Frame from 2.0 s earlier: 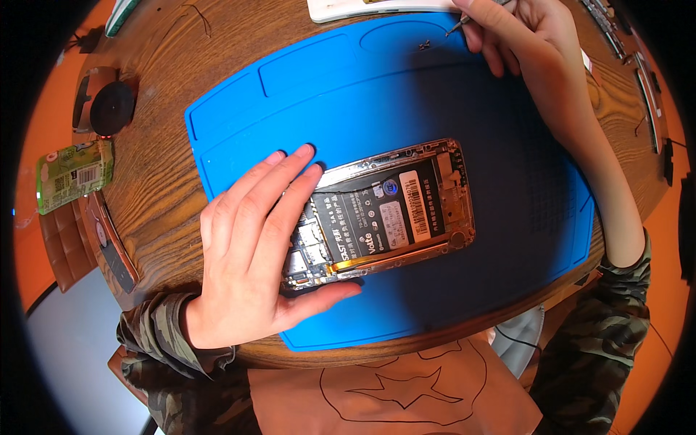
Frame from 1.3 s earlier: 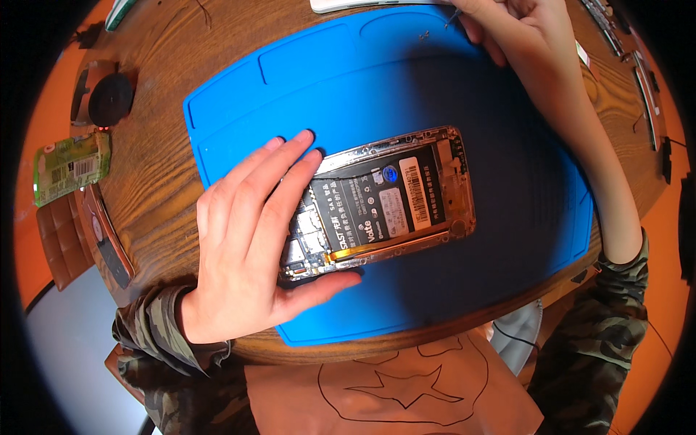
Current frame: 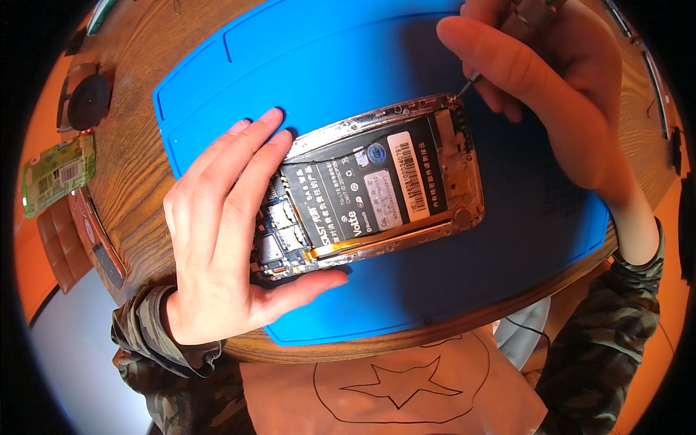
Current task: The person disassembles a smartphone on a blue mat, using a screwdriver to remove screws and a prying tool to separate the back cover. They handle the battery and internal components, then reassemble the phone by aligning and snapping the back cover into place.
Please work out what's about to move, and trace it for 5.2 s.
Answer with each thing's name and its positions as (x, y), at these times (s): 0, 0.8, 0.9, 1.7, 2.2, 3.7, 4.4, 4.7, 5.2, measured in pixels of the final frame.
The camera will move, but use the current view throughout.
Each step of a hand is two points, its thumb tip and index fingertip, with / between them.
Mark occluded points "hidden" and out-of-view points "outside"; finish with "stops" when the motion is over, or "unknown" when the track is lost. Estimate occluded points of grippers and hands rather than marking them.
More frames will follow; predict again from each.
metal precision screwdriver: (520, 24) (523, 57) (511, 60) (444, 10) (428, 34) (433, 22) (416, 31) (416, 25) (420, 25)
opened smartphone with exposed battery: (364, 191) (359, 182) (357, 181) hidden hidden hidden hidden (330, 165) (331, 167)
tiny screw: (456, 98) hidden hidden (430, 99) (429, 62) (419, 61) stops
left hand: (332, 280)/(272, 134) (328, 263)/(276, 125) (326, 259)/(277, 124) unknown
right hand: (435, 46)/(478, 64) (439, 105)/(473, 93) (430, 104)/(463, 89) (377, 46)/(412, 54) outside/(416, 1) outside outside/(411, 18) outside outside

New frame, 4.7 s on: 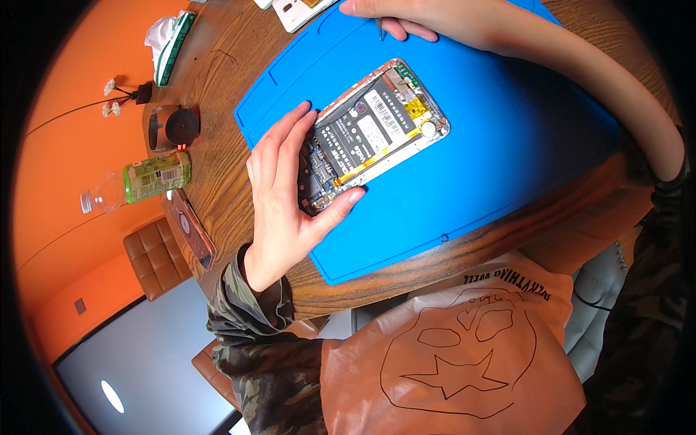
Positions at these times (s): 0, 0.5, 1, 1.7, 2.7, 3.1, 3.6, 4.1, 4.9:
metal precision screwdriver: (378, 24) (381, 23) (381, 22) (381, 25) (383, 27) (388, 46) (393, 48) (392, 47) (390, 37)
tiny screw: (384, 43) (384, 43) (384, 43) (383, 42) (385, 42) (389, 60) (394, 62) stops
right hand: (342, 6)/(366, 2) (339, 6)/outside (344, 6)/outside (344, 10)/outside (342, 17)/(380, 16) (349, 37)/(366, 7) (349, 44)/(364, 7) (346, 33)/(375, 13) (351, 24)/(391, 30)

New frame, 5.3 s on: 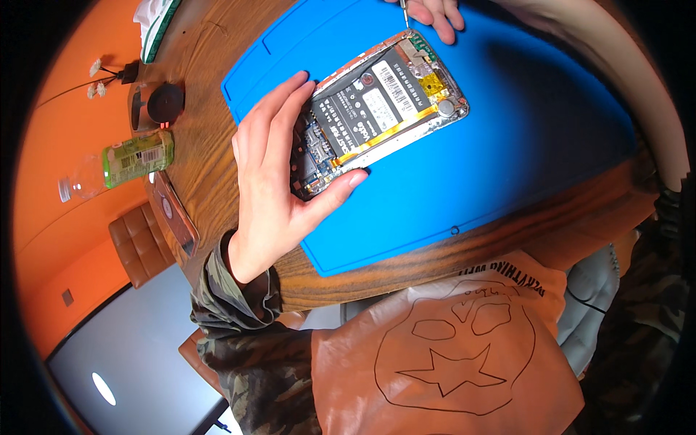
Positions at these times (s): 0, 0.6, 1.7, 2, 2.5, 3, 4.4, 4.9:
metal precision screwdriver: (405, 9) (401, 4) (404, 8) (405, 1) outside outside outside outside
opened smartphone with exposed battery: (372, 113) (370, 114) (371, 113) (374, 115) (380, 129) hidden (393, 132) (394, 131)
tiny screw: (409, 30) (405, 31) hidden hidden (384, 41) (392, 45) (429, 40) (426, 41)
left hand: (361, 180)/(311, 86) (356, 178)/(305, 85) (361, 181)/(309, 87) (361, 182)/(312, 88) (369, 194)/(319, 98) unknown
right hand: outside/(413, 6) outside/(409, 17) outside/(412, 2) outside outside/(397, 19) (365, 0)/(397, 26) (398, 11)/(431, 23) (397, 18)/(437, 28)

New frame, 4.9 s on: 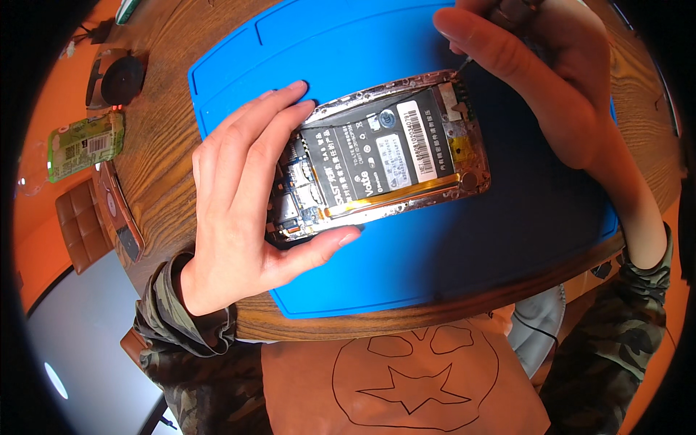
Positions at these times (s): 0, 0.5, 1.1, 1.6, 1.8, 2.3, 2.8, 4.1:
metal precision screwdriver: (509, 15) (466, 5) outside outside outside outside outside outside
opened smartphone with exposed battery: (376, 158) (342, 122) stops
left hand: (343, 229)/(304, 101) (307, 197)/(285, 90) unknown
right hand: (438, 38)/(470, 60) (419, 50)/(435, 53) (363, 29)/(366, 13) (380, 11)/outside (387, 11)/outside (389, 39)/outside (380, 28)/outside (398, 21)/outside

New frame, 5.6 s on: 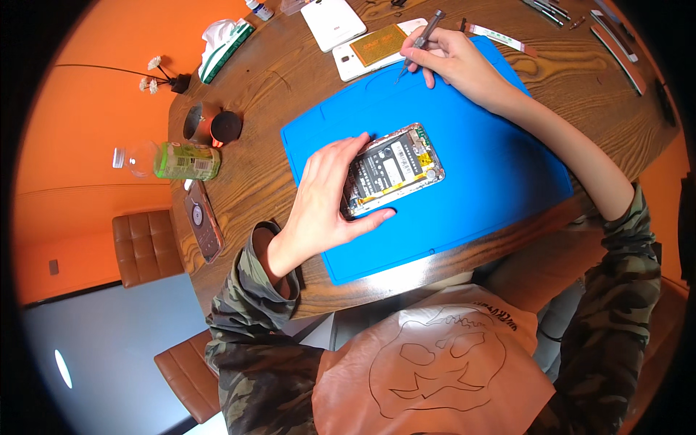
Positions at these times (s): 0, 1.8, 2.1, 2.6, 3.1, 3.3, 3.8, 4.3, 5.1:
metal precision screwdriver: (421, 41) (438, 116) (436, 114) (437, 116) (444, 106) (444, 105) (449, 98) (450, 98) (445, 73)
left hand: (386, 215)/(364, 135) (377, 212)/(361, 128) stops
right hand: (403, 54)/(398, 55) (423, 102)/(438, 121) (422, 101)/(439, 120) (422, 105)/(428, 114) (431, 112)/(430, 113) (431, 110)/(430, 111) (430, 118)/(429, 115) (434, 117)/(428, 115) (431, 86)/(431, 94)

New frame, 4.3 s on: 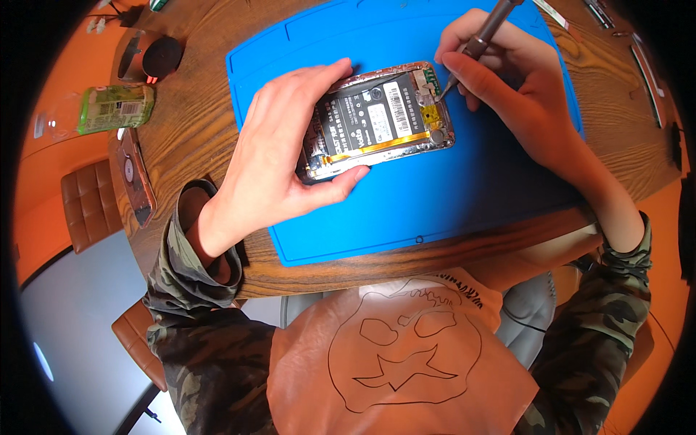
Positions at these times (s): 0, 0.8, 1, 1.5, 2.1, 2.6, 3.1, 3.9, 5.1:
metal precision screwdriver: (478, 43) (471, 15) (465, 25) (462, 31) (467, 25) (461, 27) (460, 27) (480, 9) outside
right hand: (452, 61)/(441, 56) (449, 24)/(443, 34) (442, 36)/(436, 47) (438, 39)/(434, 48) (435, 42)/(430, 47) (440, 40)/(435, 53) (443, 37)/(435, 52) (453, 5)/(456, 25) outside/(387, 6)

